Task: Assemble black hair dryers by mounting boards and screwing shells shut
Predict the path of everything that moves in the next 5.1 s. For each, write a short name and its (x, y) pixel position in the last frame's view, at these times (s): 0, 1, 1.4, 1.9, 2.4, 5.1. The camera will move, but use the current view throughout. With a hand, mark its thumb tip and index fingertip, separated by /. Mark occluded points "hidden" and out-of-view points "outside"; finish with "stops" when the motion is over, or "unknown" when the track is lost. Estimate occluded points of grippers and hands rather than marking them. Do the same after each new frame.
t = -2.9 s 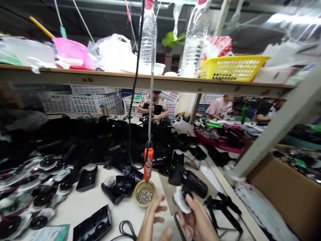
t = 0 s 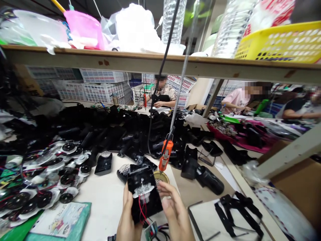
black dryer shell half with grille: (144, 193) (135, 178) (137, 184) (138, 185) (139, 184) (154, 198)
white motor assembly with wired circuit board: (144, 192) (136, 178) (136, 183) (139, 185) (139, 184) (154, 197)
black power cord with plug: (161, 232) (153, 233) (153, 224) (143, 225) (153, 211) (167, 235)
left hand: (127, 192)/(130, 179) (141, 179)/(125, 167) (139, 184)/(125, 169) (139, 194)/(127, 171) (142, 193)/(125, 172) (147, 205)/(146, 182)
right hand: (166, 194)/(160, 181) (157, 208)/(154, 210) (157, 204)/(148, 207) (148, 204)/(142, 205) (163, 192)/(158, 192) unknown

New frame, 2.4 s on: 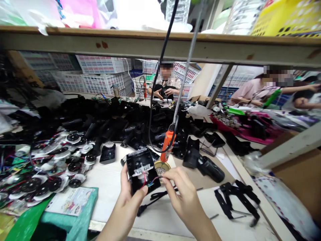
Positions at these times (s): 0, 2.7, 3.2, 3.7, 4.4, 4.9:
black dryer shell half with grille: (142, 171) (157, 185) (156, 188) (156, 191) (161, 187) (161, 185)
black dryer shell cover half: hidden hidden (207, 204) (200, 194) (179, 188) (177, 187)
white motor assembly with wired circuit board: (142, 171) (157, 184) (156, 186) (157, 188) hidden hidden
black power cord with plug: (156, 196) (169, 216) (171, 220) (169, 218) (145, 183) (143, 182)
left hand: (146, 180)/(129, 160) (150, 191)/(149, 170) (147, 197)/(149, 173) (142, 183)/(152, 178) (158, 190)/(159, 166) (162, 189)/(154, 163)

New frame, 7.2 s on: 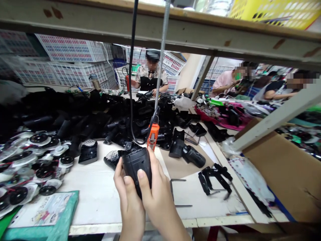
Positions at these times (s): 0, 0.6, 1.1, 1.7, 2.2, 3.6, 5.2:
black dryer shell half with grille: (128, 171) (137, 173) (135, 172) (149, 189) (155, 202) (144, 205) (141, 198)
black dryer shell cover half: (139, 169) (146, 171) (140, 168) (159, 186) (167, 202) (157, 201) (155, 192)
black power cord with plug: hidden hidden (161, 196) (147, 192) (130, 186) hidden hidden
left hand: (126, 171)/(120, 160) (161, 185)/(124, 151) (132, 167)/(141, 161) (165, 197)/(140, 160) (154, 195)/(159, 173) (142, 197)/(145, 172) (164, 232)/(137, 161)
right hand: (139, 171)/(147, 147) (154, 167)/(157, 143) (156, 192)/(151, 189) (165, 172)/(161, 152) (172, 182)/(167, 160) (161, 205)/(160, 171) unknown

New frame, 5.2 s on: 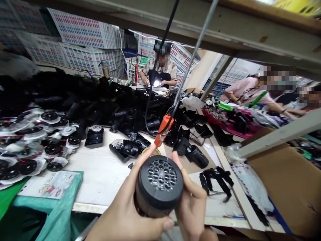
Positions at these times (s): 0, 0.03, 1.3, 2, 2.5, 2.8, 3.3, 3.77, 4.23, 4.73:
black dryer shell half with grille: (151, 187) (152, 189) (156, 173) (135, 178) (134, 177) (137, 209) (142, 205) (137, 205) (134, 201) (115, 199)
black dryer shell cover half: (165, 184) (165, 185) (159, 178) (139, 174) (138, 173) (138, 197) (142, 195) (136, 197) (133, 194) (114, 192)
black power cord with plug: hidden hidden (143, 220) (160, 188) (185, 194) (170, 185) (144, 169) (145, 169) (141, 169) (153, 178)
left hand: (173, 223)/(149, 151) (171, 223)/(148, 151) (147, 177)/(153, 171) (133, 176)/(138, 167) (135, 176)/(142, 170) (157, 208)/(147, 172) (139, 203)/(133, 186) (133, 196)/(131, 194) (135, 204)/(132, 189) (116, 178)/(113, 184)

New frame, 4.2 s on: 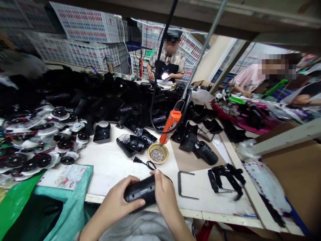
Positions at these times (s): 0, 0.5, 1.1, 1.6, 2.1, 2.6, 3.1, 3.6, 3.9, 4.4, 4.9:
black dryer shell half with grille: (142, 195) (124, 193) (129, 187) (130, 191) (130, 191) (130, 191) (130, 191) (130, 191) (129, 187) (131, 191) (131, 191)
black dryer shell cover half: (141, 189) (123, 186) (130, 181) (131, 186) (131, 186) (131, 186) (131, 186) (131, 186) (131, 181) (133, 186) (133, 186)
black power cord with plug: (149, 165) (166, 176) stops
left hand: (144, 198)/(140, 183) (124, 172)/(121, 178) (133, 168)/(134, 163) (152, 157)/(157, 150) (141, 159)/(144, 157) (135, 162)/(137, 161) (134, 169)/(137, 168) (135, 160)/(137, 161) (137, 158)/(139, 158) (137, 158)/(134, 158) (134, 156)/(131, 155)
right hand: (159, 169)/(150, 173) (148, 156)/(151, 155) (157, 150)/(155, 152) (150, 152)/(152, 155) (144, 153)/(145, 157) (137, 164)/(137, 163) (142, 180)/(140, 183) (141, 177)/(138, 179) (138, 182)/(139, 171) (140, 163)/(135, 163) (140, 158)/(138, 160)

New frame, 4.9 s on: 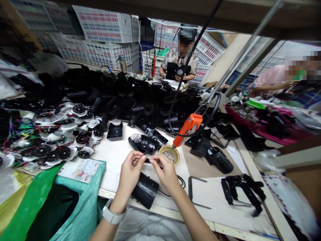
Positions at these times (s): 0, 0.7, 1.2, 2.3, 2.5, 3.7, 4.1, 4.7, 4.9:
black dryer shell half with grille: (145, 192) (145, 192) (138, 187) (138, 188) (140, 187) (145, 182) (144, 182) (142, 179) (142, 179)
black dryer shell cover half: (146, 187) (146, 187) (140, 182) (140, 184) (142, 183) (147, 179) (146, 179) (145, 175) (144, 175)
left hand: (147, 156)/(143, 156) (128, 152)/(123, 153) (125, 176)/(123, 174) (128, 188)/(134, 183) (130, 185)/(136, 180) (142, 170)/(145, 168) (140, 171)/(144, 169) (129, 172)/(132, 171) (131, 177)/(137, 172)
right hand: (152, 159)/(150, 161) (146, 169)/(144, 168) (141, 173)/(136, 168) (143, 168)/(140, 171) (144, 165)/(143, 165) (150, 159)/(150, 161) (150, 163)/(146, 165) (143, 179)/(147, 162) (144, 178)/(148, 161)

